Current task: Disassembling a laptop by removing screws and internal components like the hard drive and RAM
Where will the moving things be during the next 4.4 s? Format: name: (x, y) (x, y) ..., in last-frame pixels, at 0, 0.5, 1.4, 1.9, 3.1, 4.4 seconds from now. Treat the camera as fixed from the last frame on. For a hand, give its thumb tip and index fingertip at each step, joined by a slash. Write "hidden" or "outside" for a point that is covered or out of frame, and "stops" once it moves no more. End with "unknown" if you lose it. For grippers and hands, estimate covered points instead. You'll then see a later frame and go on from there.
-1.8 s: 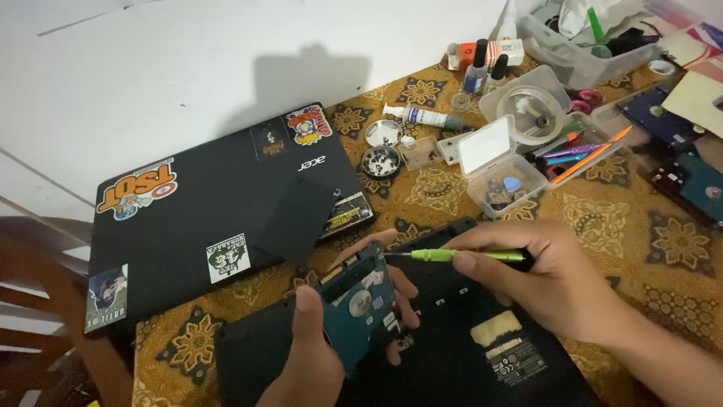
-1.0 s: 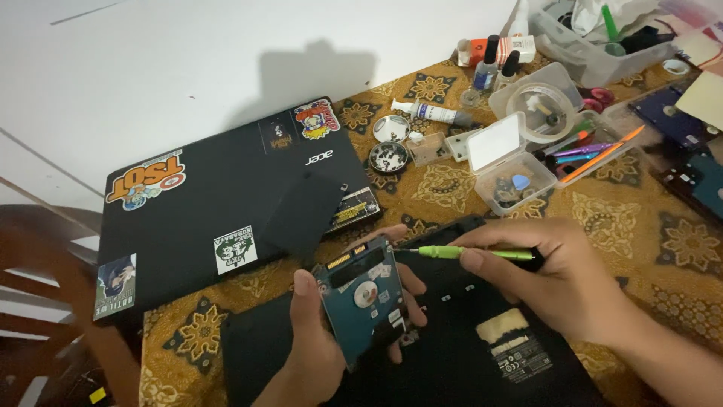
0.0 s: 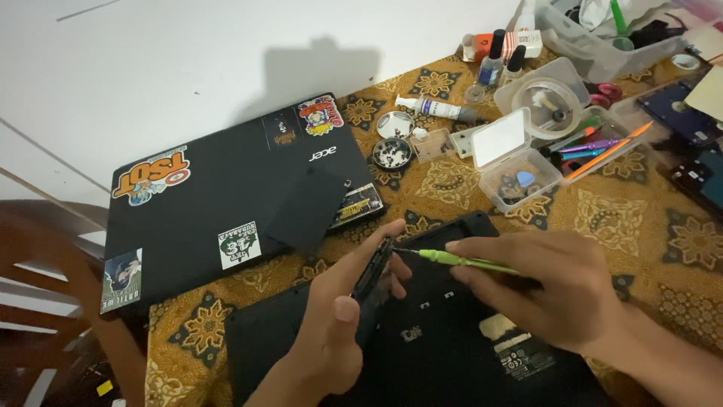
teal laptop hard drive: (373, 285) (371, 286) (369, 296) (367, 295) (376, 283) (387, 308)
green precision screwdriver: (469, 261) (464, 262) (451, 260) (447, 260) (462, 262) (453, 278)
left hand: (342, 284)/(395, 220) (341, 282)/(395, 222) (320, 262)/(392, 232) (314, 258)/(394, 229) (358, 297)/(398, 227) (394, 345)/(406, 235)
right hand: (458, 274)/(454, 248) (459, 273)/(448, 251) (468, 275)/(457, 266) (466, 274)/(451, 265) (456, 272)/(444, 248) (456, 285)/(438, 276)

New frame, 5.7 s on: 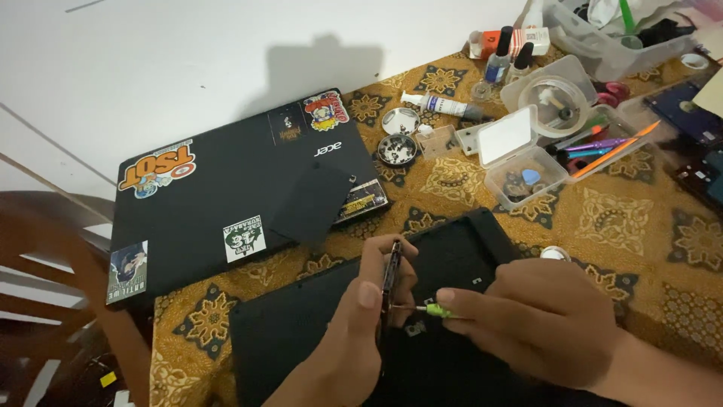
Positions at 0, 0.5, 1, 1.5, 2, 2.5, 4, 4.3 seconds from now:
teal laptop hard drive: (389, 288) (390, 279) (368, 291) (363, 292) (363, 292) (363, 290) (342, 278) (346, 284)
green precision screwdriver: (445, 312) (441, 312) (464, 304) (418, 345) (419, 349) (441, 346) (434, 303) (429, 297)
left hand: (367, 269)/(419, 260) (378, 275)/(411, 253) (338, 257)/(384, 243) (328, 243)/(384, 235) (329, 242)/(382, 243) (342, 248)/(378, 248) (349, 263)/(371, 242) (355, 274)/(375, 254)
right hand: (457, 326)/(444, 295) (470, 321)/(442, 302) (453, 317)/(440, 288) (427, 357)/(410, 332) (430, 362)/(412, 336) (429, 366)/(426, 350) (438, 310)/(434, 301) (434, 310)/(432, 295)

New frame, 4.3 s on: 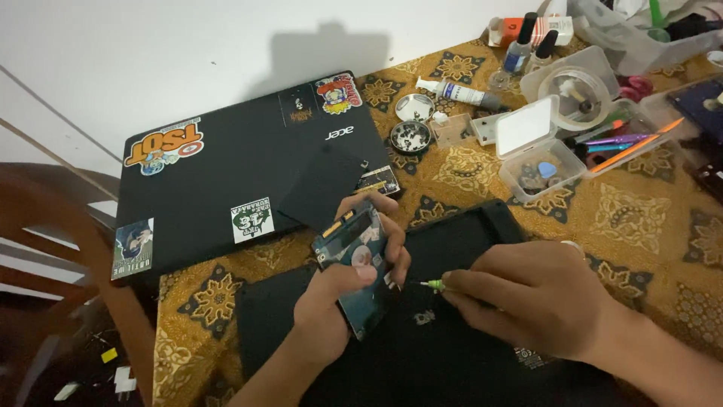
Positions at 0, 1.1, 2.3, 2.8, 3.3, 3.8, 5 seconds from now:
teal laptop hard drive: (357, 268) (364, 259) (391, 270) (391, 279) (394, 282) (396, 268) (412, 241)
green precision screwdriver: (443, 285) (447, 295) (471, 249) (473, 247) (495, 247) (490, 226) (489, 213)
left hand: (367, 258)/(388, 239) (394, 271)/(398, 218) (407, 279)/(437, 216) (407, 269)/(436, 212) (403, 260)/(429, 214) (404, 246)/(414, 203) (371, 217)/(367, 261)
right hand: (447, 298)/(447, 282) (436, 308)/(439, 284) (479, 265)/(470, 250) (478, 262)/(474, 251) (491, 257)/(488, 231) (454, 261)/(489, 264) (442, 260)/(435, 251)

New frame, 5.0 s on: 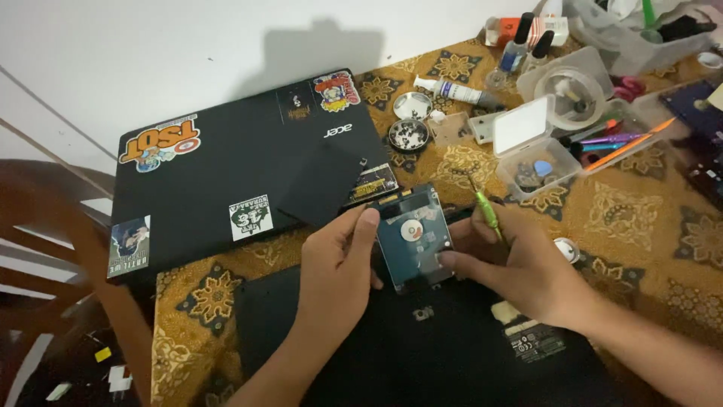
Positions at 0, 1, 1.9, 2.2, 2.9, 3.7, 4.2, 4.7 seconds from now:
teal laptop hard drive: (412, 240) (401, 276) (419, 294) (413, 289) (407, 291) (397, 289) (385, 275) (381, 278)
green precision screwdriver: (488, 213) (488, 243) (485, 251) (485, 250) (481, 250) (481, 251) (518, 205) (515, 185)
left hand: (372, 216)/(368, 260) (389, 236)/(363, 200) (454, 309)/(435, 243) (452, 295)/(422, 239) (432, 283)/(412, 239) (426, 281)/(394, 239) (410, 261)/(378, 220) (414, 283)/(373, 230)
right hand: (442, 259)/(435, 249) (470, 251)/(494, 247) (473, 264)/(505, 257) (469, 262)/(504, 261) (461, 260)/(502, 261) (463, 264)/(500, 262) (495, 208)/(497, 205) (512, 192)/(511, 182)

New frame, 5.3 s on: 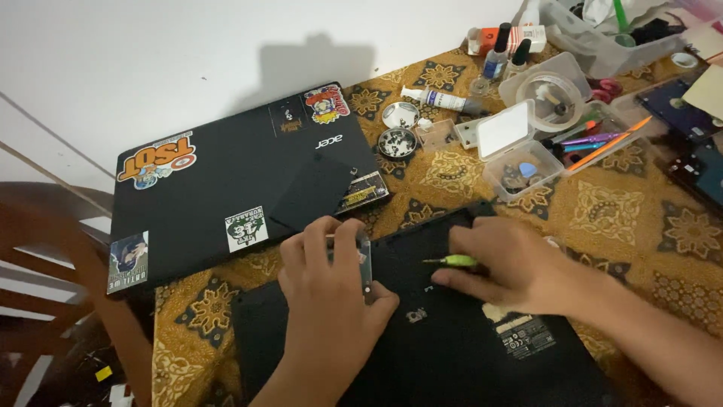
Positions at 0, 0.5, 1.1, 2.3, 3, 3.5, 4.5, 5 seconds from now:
teal laptop hard drive: (356, 262) (439, 289) (430, 159) (339, 128) stops
green precision screwdriver: (463, 261) (500, 211) (530, 127) (424, 203) (514, 170) (566, 139) (436, 286) (425, 304)
left hand: (377, 290)/(361, 232) (440, 310)/(461, 272) (405, 265)/(372, 246) (387, 267)/(380, 236) (418, 374)/(405, 274) (419, 371)/(421, 323) (406, 367)/(394, 299) (324, 268)/(303, 288)
right hand: (436, 278)/(469, 265) (453, 259)/(476, 245) (467, 155)/(499, 161) (437, 207)/(438, 222) (504, 168)/(498, 183) (520, 149)/(535, 129) (426, 316)/(422, 249) (422, 325)/(414, 274)

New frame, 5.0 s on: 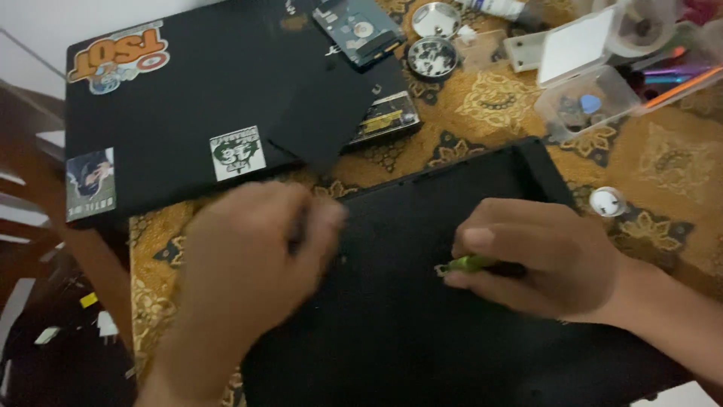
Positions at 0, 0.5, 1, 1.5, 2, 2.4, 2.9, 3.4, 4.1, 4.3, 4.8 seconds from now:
green precision screwdriver: (472, 263) (465, 267) (467, 258) (459, 277) (465, 268) (471, 261) (468, 246) (473, 253) (475, 257) (473, 259) (465, 270)
left hand: (338, 209)/(309, 231) (194, 161)/(241, 189) (251, 167)/(277, 207) (271, 176)/(258, 239) (295, 187)/(280, 242) (321, 201)/(304, 240) (331, 212)/(317, 236) (358, 229)/(348, 229) (358, 228)/(347, 230) (357, 228)/(345, 232) (373, 242)/(359, 240)
right hand: (457, 286)/(473, 227) (466, 290)/(474, 241) (468, 282)/(468, 221) (448, 304)/(467, 267) (465, 279)/(464, 243) (474, 276)/(473, 232) (460, 267)/(463, 209) (463, 274)/(475, 218) (455, 275)/(472, 224) (460, 272)/(464, 230) (473, 269)/(452, 249)

